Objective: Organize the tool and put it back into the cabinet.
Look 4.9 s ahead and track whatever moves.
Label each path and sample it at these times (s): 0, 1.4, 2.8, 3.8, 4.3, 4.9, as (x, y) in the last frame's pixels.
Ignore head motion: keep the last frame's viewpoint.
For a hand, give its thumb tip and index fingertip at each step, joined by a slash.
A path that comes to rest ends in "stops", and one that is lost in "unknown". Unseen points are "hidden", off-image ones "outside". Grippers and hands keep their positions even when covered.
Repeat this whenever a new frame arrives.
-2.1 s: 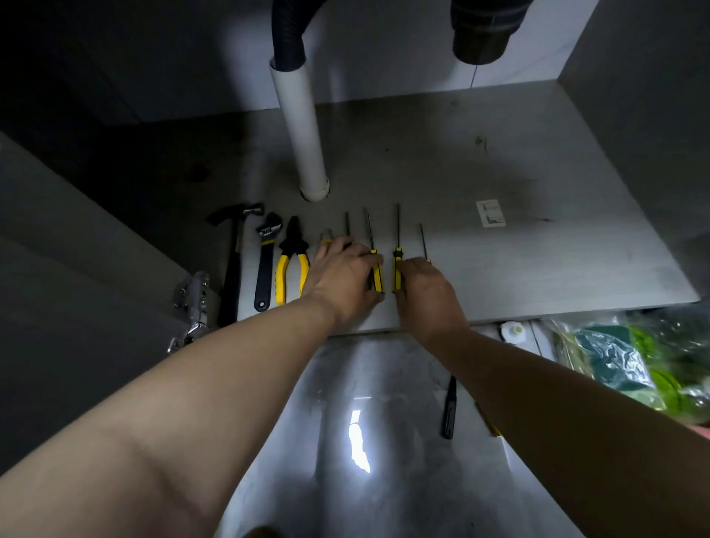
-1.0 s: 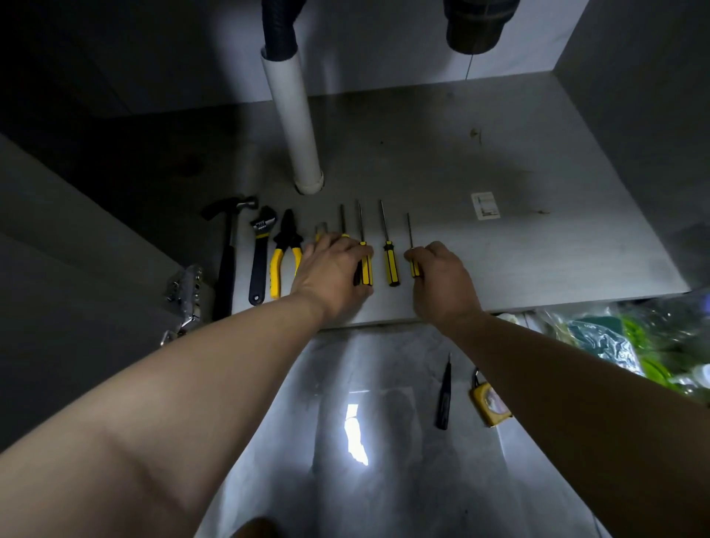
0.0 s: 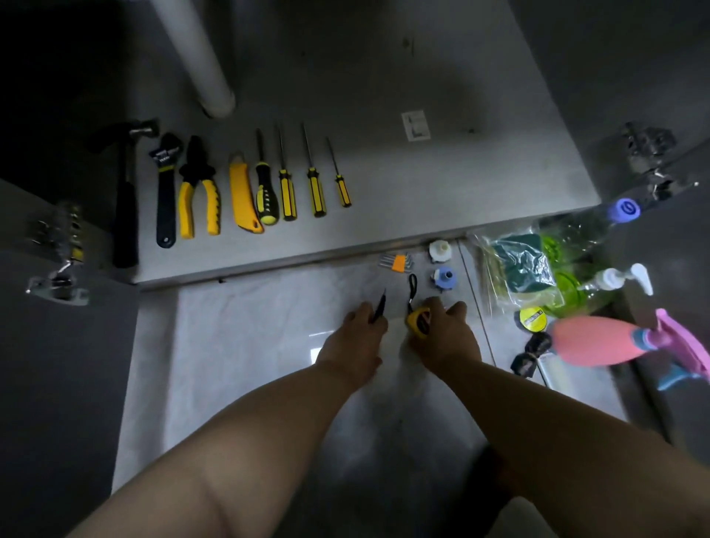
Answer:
black pen-shaped tester screwdriver: (378, 311) (286, 172) (360, 179) stops
yellow tape measure: (420, 323) (371, 144) (335, 106) stops
hex key set in orange holder: (397, 263) (397, 263) (397, 263) (383, 285) (377, 228) (373, 125)
left hand: (375, 356)/(383, 325) (286, 190)/(283, 192) (320, 264)/(347, 224) (307, 272)/(343, 227) (318, 276)/(342, 223) (314, 269)/(344, 222)
right hand: (412, 341)/(425, 307) (374, 166)/(377, 123) (362, 192)/(373, 190) (387, 303)/(396, 269) (381, 213)/(382, 220) (383, 123)/(376, 130)

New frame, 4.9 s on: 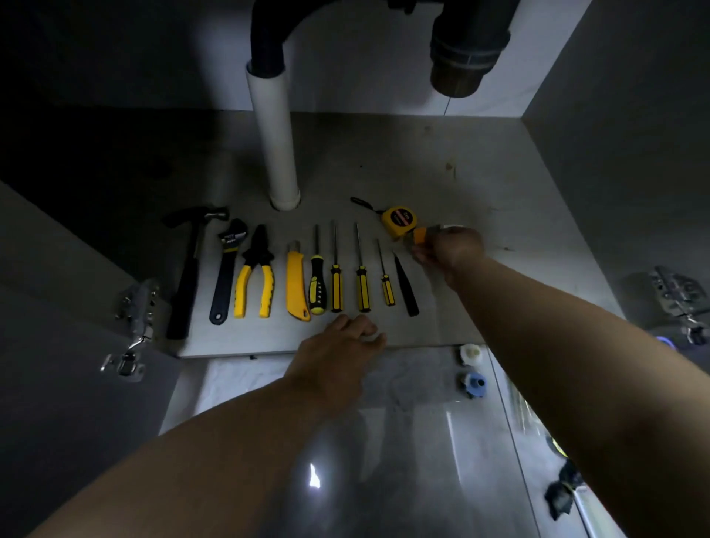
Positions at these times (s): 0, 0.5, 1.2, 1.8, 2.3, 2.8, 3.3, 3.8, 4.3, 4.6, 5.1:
hex key set in orange holder: (419, 235) (435, 235) (430, 232) stops
blue plastic valve fitting: (474, 385) (474, 385) (474, 385) (474, 385) (477, 386) (422, 430) (398, 431) (393, 422) (375, 324) (365, 303) (382, 302)
white plastic valve fitting: (470, 355) (470, 355) (470, 355) (470, 355) (470, 355) (470, 355) (474, 359) (444, 410) (447, 273) (429, 252) (432, 248)
left hand: (356, 366)/(389, 323) (355, 366)/(388, 324) (358, 364)/(390, 324) (356, 369)/(388, 325) (370, 373)/(385, 330) (417, 450)/(418, 397) (415, 452)/(404, 429) (407, 448)/(399, 424) (391, 338)/(375, 313) (374, 317)/(364, 291) (386, 318)/(380, 295)
right hand: (429, 235)/(422, 240) (441, 242)/(457, 232) (420, 261)/(425, 228) (430, 278)/(431, 247) (493, 392)/(489, 384) (435, 429)/(437, 423) (480, 378)/(473, 353) (456, 409)/(452, 406) (456, 273)/(448, 266) (435, 251)/(427, 251) (438, 244)/(437, 245)

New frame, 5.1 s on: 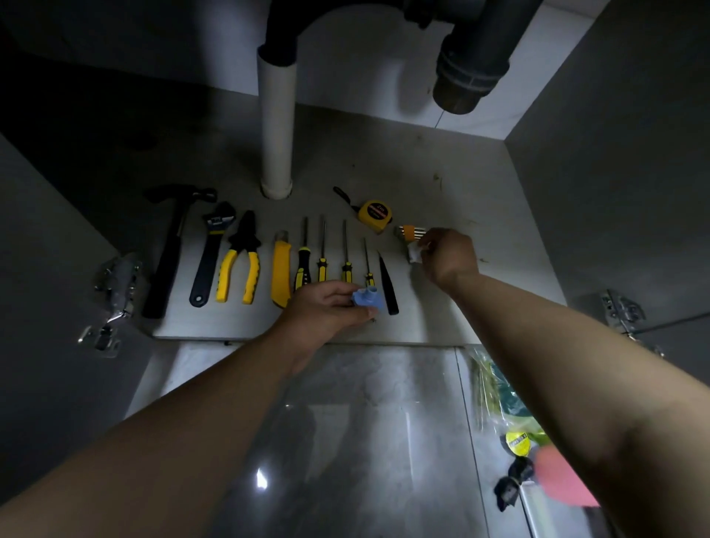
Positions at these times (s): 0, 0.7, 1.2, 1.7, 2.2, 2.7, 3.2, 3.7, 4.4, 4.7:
blue plastic valve fitting: (367, 298) (369, 302) (416, 289) stops
blue and white scrub brush: (538, 516) (538, 516) (538, 516) (538, 516) (538, 516) (539, 537) (530, 524) (477, 302) (453, 281) (453, 281)
black tied bundle: (513, 484) (513, 484) (513, 484) (513, 484) (513, 484) (513, 484) (513, 484) (513, 484) (513, 484) (505, 500)
left hand: (371, 314)/(366, 291) (381, 318)/(368, 294) (350, 347)/(360, 334) (370, 364)/(365, 333) (404, 422)/(393, 379) (494, 520)/(491, 501) (461, 460)/(465, 451) (367, 369)/(391, 326) (379, 391)/(386, 330) (402, 407)/(390, 345)
right hand: (423, 248)/(422, 250) (377, 304)/(377, 298) (425, 285)/(423, 283) (417, 283)/(421, 276) (555, 415)/(553, 421) outside outside (472, 318)/(481, 317) (483, 326)/(481, 330) (518, 505)/(506, 489)

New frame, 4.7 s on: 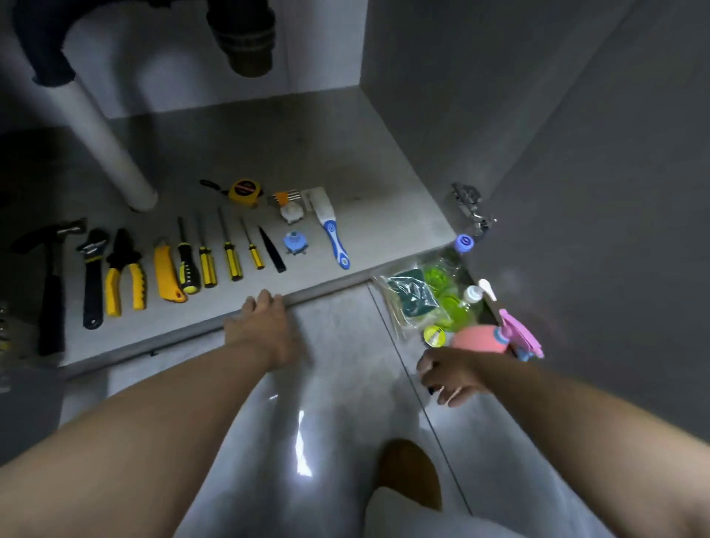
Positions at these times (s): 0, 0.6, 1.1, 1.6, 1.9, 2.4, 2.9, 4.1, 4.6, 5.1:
black tied bundle: (434, 386) (370, 384) (355, 366) (339, 343) (312, 304) (303, 286) (308, 268) (351, 218) stops
tape roll with yellow label: (435, 336) (435, 336) (431, 336) (409, 371) (385, 278) (358, 244) stops
pink spray bottle: (488, 339) (488, 339) (488, 339) (488, 339) (488, 339) (488, 339) (488, 339) (488, 339) (467, 357) (374, 353)
left hand: (299, 343)/(280, 298) (375, 393)/(368, 369) (355, 360)/(352, 362) (333, 338)/(330, 337) (304, 307)/(305, 302) (285, 292)/(286, 280) (295, 264)/(293, 261) (313, 328)/(310, 287) (361, 361)/(367, 347) (410, 376)/(399, 343)
right hand: (427, 382)/(420, 376) (383, 406)/(386, 396) (419, 359)/(425, 329) (395, 376)/(404, 358) (377, 293)/(378, 273) (354, 258)/(353, 237) (318, 279)/(321, 271) (448, 263)/(451, 266) (500, 345)/(509, 342) (455, 309)/(444, 314)

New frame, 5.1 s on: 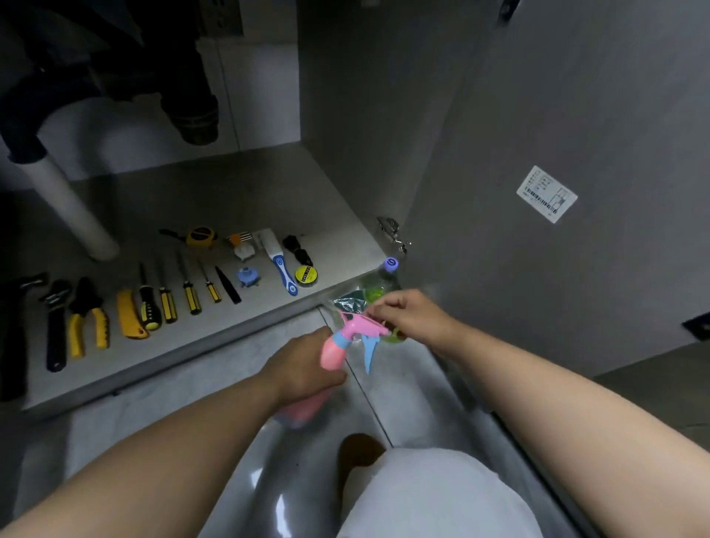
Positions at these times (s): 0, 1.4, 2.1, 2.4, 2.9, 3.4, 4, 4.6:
pink spray bottle: (325, 366) (281, 300) (280, 294) (284, 294) (287, 293) (318, 212) (309, 217) (309, 217)
pump bottle of green soap: hidden (337, 225) (347, 215) (343, 212) stops
left hand: (345, 373)/(336, 348) (292, 265)/(279, 261) (290, 258)/(275, 252) (298, 262)/(282, 253) (304, 268)/(286, 260) (269, 342)/(268, 302) (273, 345)/(265, 307) (279, 335)/(265, 313)
right hand: (376, 314)/(367, 319) (352, 183)/(350, 182) (350, 181)/(355, 173) (348, 180)/(353, 165) (291, 230)/(293, 232) (321, 174)/(330, 177) (327, 202)/(340, 203) (374, 257)/(382, 254)

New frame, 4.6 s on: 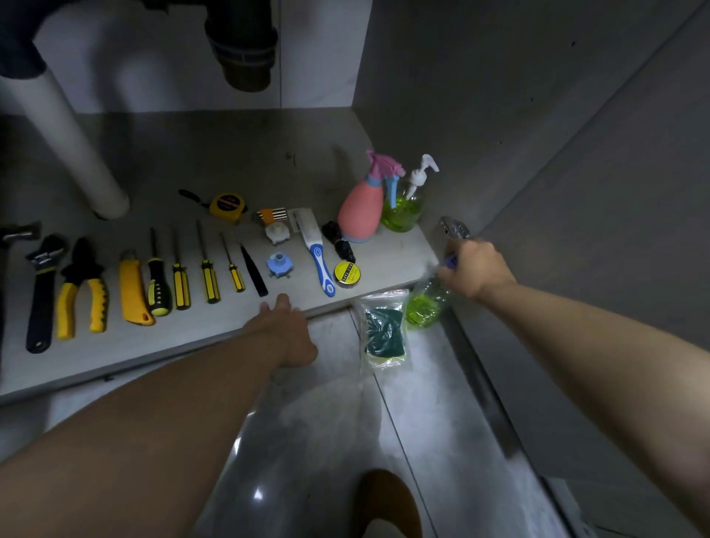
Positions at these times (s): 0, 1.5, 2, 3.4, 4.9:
pink spray bottle: (364, 205) (364, 205) (364, 205) (371, 195) (377, 174)
clear bottle with blue cap: (430, 297) (427, 226) stops
plastic bag of green sponges: (384, 331) (380, 330) (362, 375) (394, 266) (386, 226)
left hand: (311, 346)/(294, 313) (296, 354)/(295, 308) (369, 374)/(367, 375) (365, 224)/(370, 213) (380, 239)/(379, 203)
right hand: (439, 270)/(448, 267) (373, 330)/(399, 336) (368, 373)/(352, 378) (391, 269)/(396, 271) (392, 235)/(391, 251)

